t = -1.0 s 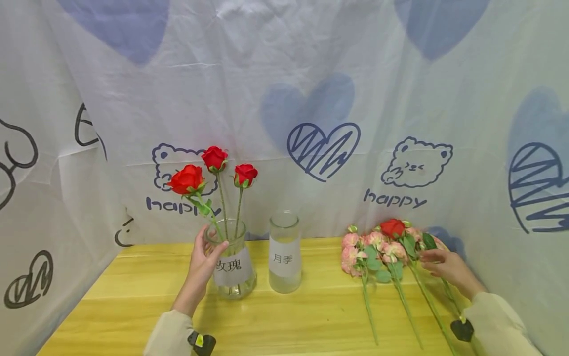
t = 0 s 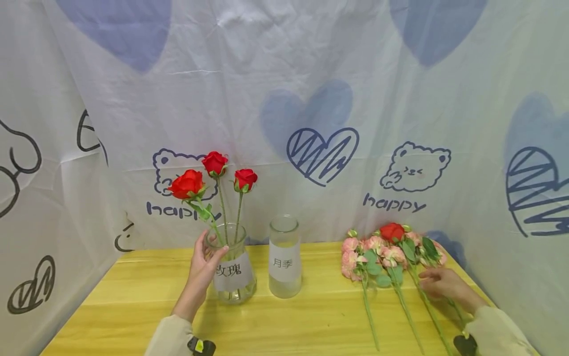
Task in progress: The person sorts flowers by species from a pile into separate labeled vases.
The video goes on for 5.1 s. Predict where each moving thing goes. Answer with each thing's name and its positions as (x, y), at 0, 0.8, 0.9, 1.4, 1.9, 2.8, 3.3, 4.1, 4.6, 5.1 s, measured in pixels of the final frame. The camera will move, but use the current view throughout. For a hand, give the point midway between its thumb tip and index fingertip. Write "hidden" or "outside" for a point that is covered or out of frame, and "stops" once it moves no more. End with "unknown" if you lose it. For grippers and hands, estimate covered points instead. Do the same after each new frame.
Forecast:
red rose with leafy stem: (411, 258) (407, 246) (406, 244) (410, 233) (412, 236) (408, 234) (397, 225) (369, 195) (353, 188) (332, 185)
right hand: (411, 274) (406, 265) (405, 264) (404, 256) (397, 250) (383, 242) (373, 231) (349, 204) (333, 194) (311, 191)

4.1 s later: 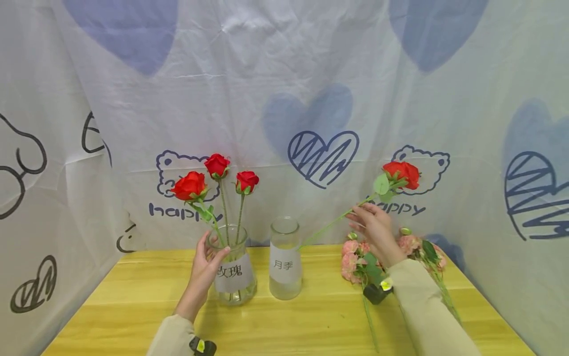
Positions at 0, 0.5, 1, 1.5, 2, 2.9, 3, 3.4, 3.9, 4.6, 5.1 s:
red rose with leafy stem: (369, 198) (353, 190) (333, 187) (315, 187) (293, 180) (223, 179) (222, 181) (223, 195) (212, 207) stops
right hand: (349, 206) (334, 196) (312, 193) (294, 194) (275, 192) (229, 197) (226, 199) (228, 200) (236, 198) (267, 193) (313, 198)

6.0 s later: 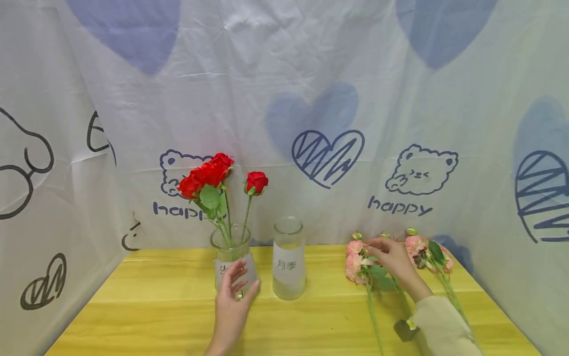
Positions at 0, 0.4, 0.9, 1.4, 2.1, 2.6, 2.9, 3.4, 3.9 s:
pink China rose sprig: (364, 274) (364, 274) (364, 274) (368, 272) (365, 272) (365, 271) (369, 265) (379, 255) (391, 249)
left hand: (248, 263) (278, 256) (281, 248) stops
right hand: (361, 242) (364, 264) (369, 274) (365, 280) (364, 279) (362, 277) (365, 270) (366, 261) (378, 249)

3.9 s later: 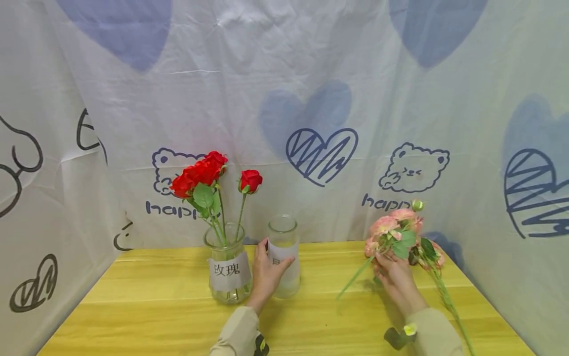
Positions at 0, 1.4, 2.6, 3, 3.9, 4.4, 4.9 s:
pink China rose sprig: (384, 246) (366, 191) (301, 175) (290, 184) (284, 217) stops
right hand: (371, 246) (351, 193) (293, 186) (287, 192) (318, 205) (346, 229) (380, 245)

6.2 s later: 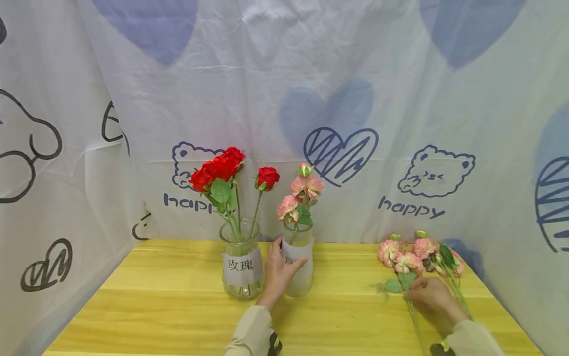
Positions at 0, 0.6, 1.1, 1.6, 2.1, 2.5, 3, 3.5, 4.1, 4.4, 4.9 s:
pink China rose sprig: (405, 275) (404, 274) (409, 261) (415, 249) (416, 236) (412, 225) (406, 202) (402, 189) (389, 180) (378, 179) (363, 181)

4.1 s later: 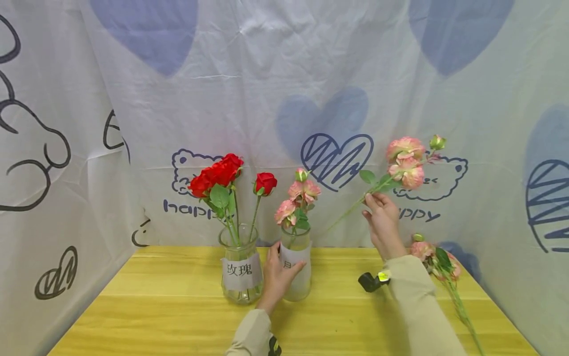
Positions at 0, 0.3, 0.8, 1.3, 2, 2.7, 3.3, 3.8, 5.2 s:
pink China rose sprig: (383, 183) (373, 182) (358, 185) (346, 188) (322, 190) (320, 211) (312, 215) stops
right hand: (360, 192) (351, 190) (338, 192) (328, 197) (310, 207) (311, 223) (349, 233) (399, 241) unknown

